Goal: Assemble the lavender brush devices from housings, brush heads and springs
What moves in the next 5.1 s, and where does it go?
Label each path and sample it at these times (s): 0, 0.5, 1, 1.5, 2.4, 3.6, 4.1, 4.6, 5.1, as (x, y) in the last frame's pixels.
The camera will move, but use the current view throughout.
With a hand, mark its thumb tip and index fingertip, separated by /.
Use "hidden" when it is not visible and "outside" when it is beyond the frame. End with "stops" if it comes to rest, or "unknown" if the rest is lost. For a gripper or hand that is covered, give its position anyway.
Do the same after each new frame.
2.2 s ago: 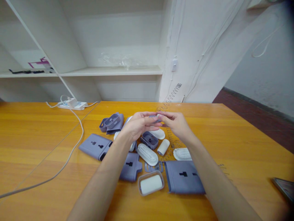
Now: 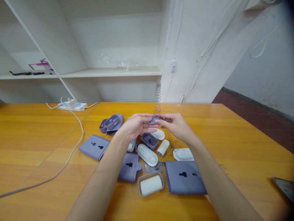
long metal coil spring: (158, 98) (163, 103) (153, 100) (159, 104) (176, 104) (173, 106) (168, 106) (166, 107) (163, 98)
right hand: (157, 121)/(152, 116) (155, 124)/(151, 118) (156, 120)/(153, 114) (154, 122)/(152, 116) (156, 116)/(158, 112) (155, 119)/(157, 114) (157, 123)/(156, 117) (157, 122)/(155, 118) (159, 121)/(157, 113)

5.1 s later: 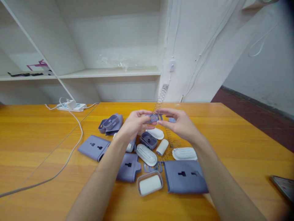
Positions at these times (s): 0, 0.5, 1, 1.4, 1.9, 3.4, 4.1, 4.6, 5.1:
small lavender plastic plate: (154, 118) (155, 119) (154, 118) (154, 119) (155, 119) (155, 125) stops
long metal coil spring: (161, 98) (161, 98) (161, 97) (160, 97) (159, 97) (164, 101) (160, 104) (154, 106) (152, 109)
left hand: (154, 118)/(154, 114) (154, 120)/(155, 116) (154, 118)/(156, 115) (155, 119)/(155, 114) (156, 121)/(156, 115) (155, 124)/(157, 118) (155, 126)/(158, 120) (158, 128)/(160, 120) (164, 129)/(160, 122)
right hand: (157, 121)/(155, 113) (157, 124)/(151, 115) (154, 122)/(150, 117) (153, 123)/(151, 117) (154, 123)/(152, 118) (159, 122)/(157, 124) (157, 125)/(155, 126) (157, 124)/(157, 125) (157, 125)/(158, 126)

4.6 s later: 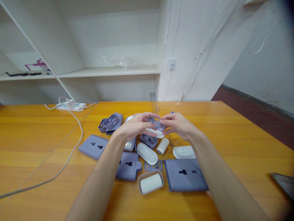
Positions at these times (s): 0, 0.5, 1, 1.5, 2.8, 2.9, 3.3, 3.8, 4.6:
small lavender plastic plate: (157, 125) (156, 124) (160, 126) (160, 128) (154, 118) stops
long metal coil spring: (154, 105) (152, 108) (144, 110) (147, 112) (137, 103) (139, 104) (141, 108) (142, 108) (144, 110)
left hand: (159, 127)/(161, 119) (165, 127)/(160, 120) (164, 131)/(162, 122) (161, 129)/(159, 125) (156, 121)/(156, 116) (156, 122)/(156, 117) stops
right hand: (158, 122)/(157, 124) (158, 124)/(158, 125) (161, 123)/(162, 125) (158, 123)/(156, 122) (158, 117)/(155, 116) stops

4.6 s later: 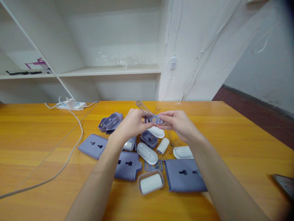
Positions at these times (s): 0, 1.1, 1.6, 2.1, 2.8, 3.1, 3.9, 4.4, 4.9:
long metal coil spring: (144, 109) (140, 105) (151, 102) (143, 104) (140, 107) (142, 107) (142, 107) (135, 100) (136, 103)
left hand: (156, 123)/(156, 119) (157, 122)/(156, 117) (157, 123)/(156, 117) (157, 124)/(155, 117) (157, 124)/(156, 119) (156, 125)/(155, 120) (156, 124)/(158, 115) (154, 117)/(150, 110) (156, 117)/(150, 111)

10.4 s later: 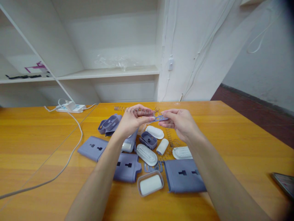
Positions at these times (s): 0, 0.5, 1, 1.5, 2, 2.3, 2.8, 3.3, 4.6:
small lavender plastic plate: (160, 118) (162, 118) (157, 119) (155, 119) (155, 116) (154, 116) (154, 116) (153, 117) (149, 120)
left hand: (155, 120)/(151, 113) (156, 120)/(150, 114) (153, 117)/(148, 112) (152, 121)/(149, 115) (153, 119)/(152, 113) (154, 120)/(153, 111) (151, 119)/(153, 113) (149, 120)/(152, 111) (150, 124)/(153, 119)
right hand: (163, 115)/(161, 115) (164, 115)/(162, 114) (161, 115)/(160, 114) (159, 114)/(158, 113) (160, 111)/(159, 111) (159, 111)/(158, 111) (157, 111)/(157, 110) (154, 112)/(155, 112) (153, 118)/(156, 116)

